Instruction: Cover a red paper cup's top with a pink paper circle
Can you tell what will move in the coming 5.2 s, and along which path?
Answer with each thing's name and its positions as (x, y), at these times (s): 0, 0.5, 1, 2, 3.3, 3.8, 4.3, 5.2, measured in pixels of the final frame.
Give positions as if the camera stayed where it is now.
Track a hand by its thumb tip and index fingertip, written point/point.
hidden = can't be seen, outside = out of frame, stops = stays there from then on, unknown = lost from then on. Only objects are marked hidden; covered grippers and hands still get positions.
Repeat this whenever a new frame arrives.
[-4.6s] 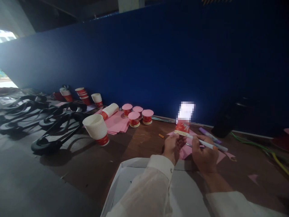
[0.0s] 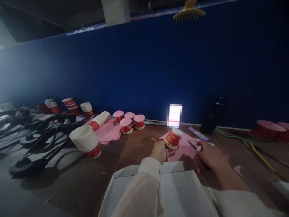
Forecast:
short red paper cup with white top: (173, 139) (165, 134) (155, 128) hidden (152, 123) (166, 129) (176, 141) (163, 133)
white marker with orange end: (199, 149) (204, 143) (184, 151) hidden (187, 147) (197, 145) (191, 141) (188, 144)
pink paper sheet with circular cutouts: (184, 149) (184, 149) (179, 144) hidden (171, 142) (174, 148) (171, 150) (171, 150)
black-handled scissors: (201, 151) (224, 163) stops
left hand: (167, 141)/(171, 140) (160, 137)/(161, 135) (152, 132)/(152, 130) unknown
right hand: (200, 149)/(197, 145) (199, 143)/(199, 138) (181, 151)/(179, 145) unknown

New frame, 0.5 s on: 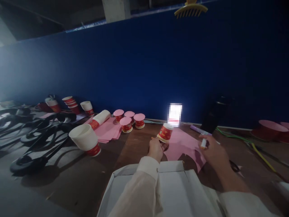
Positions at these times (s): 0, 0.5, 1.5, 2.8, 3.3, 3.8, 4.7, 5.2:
short red paper cup with white top: (165, 133) (155, 128) hidden (152, 122) (166, 128) (176, 140) (162, 133) (153, 128)
white marker with orange end: (204, 143) (184, 151) hidden (187, 146) (197, 144) (191, 141) (188, 143) (179, 147)
pink paper sheet with circular cutouts: (183, 146) (179, 143) hidden (171, 141) (173, 147) (170, 149) (170, 149) (167, 145)
left hand: (159, 136)/(161, 134) (151, 132)/(152, 129) unknown
right hand: (199, 143)/(199, 138) (180, 151)/(179, 145) unknown

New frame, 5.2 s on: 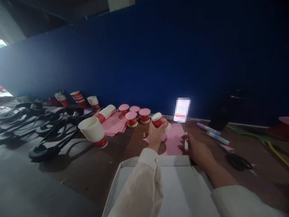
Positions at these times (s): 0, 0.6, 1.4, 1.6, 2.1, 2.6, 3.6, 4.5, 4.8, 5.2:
short red paper cup with white top: (160, 122) (166, 132) (173, 141) (174, 142) (176, 143) (177, 145) (179, 146) (178, 146) stops
white marker with orange end: (186, 142) (191, 142) (192, 141) (192, 141) (192, 141) (203, 139) (203, 140) (212, 141) (197, 150) (185, 156)
left hand: (167, 123)/(159, 119) (175, 136)/(166, 128) (179, 150)/(171, 134) (180, 152)/(173, 135) (182, 153)/(174, 136) (172, 134)/(174, 129) (180, 141)/(180, 134) (179, 140)/(178, 133) stops
right hand: (181, 145)/(182, 139) (182, 140)/(186, 136) (184, 139)/(187, 137) (184, 139)/(187, 136) (184, 140)/(187, 137) (195, 135)/(196, 132) (196, 136)/(194, 132) (202, 134)/(197, 137) (187, 148)/(188, 154) (180, 158)/(173, 155)

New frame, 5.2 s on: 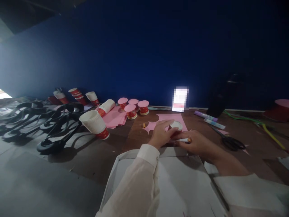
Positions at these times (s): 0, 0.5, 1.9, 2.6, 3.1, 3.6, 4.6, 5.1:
white marker with orange end: (182, 140) (182, 140) (197, 134) (194, 129) (194, 127) (192, 124) (190, 122) (181, 118)
right hand: (177, 142)/(171, 141) (174, 141)/(170, 140) (191, 133)/(192, 134) (189, 127)/(195, 135) (189, 125)/(193, 133) (188, 123)/(191, 131) (185, 121)/(188, 129) (174, 121)/(176, 125)

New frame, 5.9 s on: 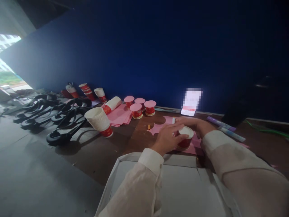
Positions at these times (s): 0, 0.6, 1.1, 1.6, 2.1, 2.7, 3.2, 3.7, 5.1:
short red paper cup with white top: (185, 137) (185, 137) (183, 138) (185, 136) (185, 136) (185, 137) (185, 137) (185, 137) (135, 118)
white marker with orange end: (174, 121) (174, 120) (215, 138) (189, 151) (184, 150) (190, 151) (194, 151) (230, 136) hidden
left hand: (188, 136)/(186, 126) (189, 136)/(186, 126) (188, 135)/(186, 127) (188, 135)/(186, 127) (189, 135)/(186, 127) (189, 135)/(186, 126) (189, 135)/(186, 126) (188, 135)/(186, 126) (145, 119)/(135, 108)
right hand: (173, 128)/(176, 130) (170, 125)/(175, 125) (206, 135)/(203, 135) (183, 149)/(177, 144) (180, 148)/(177, 145) (183, 149)/(179, 146) (187, 150)/(183, 148) (227, 132)/(221, 134) unknown

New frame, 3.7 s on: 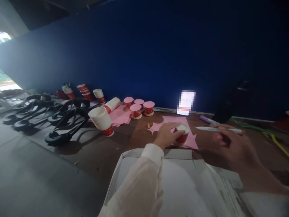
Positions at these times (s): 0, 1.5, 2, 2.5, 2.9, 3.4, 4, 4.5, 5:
short red paper cup with white top: (182, 134) (136, 117) (137, 121) stops
white marker with orange end: (219, 130) hidden (205, 133) (200, 134) (191, 136) (185, 137) (183, 139) (182, 138) (181, 138)
left hand: (184, 131)/(183, 124) (145, 118)/(136, 108) (150, 126)/(152, 126) (156, 126)/(157, 126) (164, 138)/(165, 141) (165, 143)/(167, 142) (167, 143)/(167, 140) stops

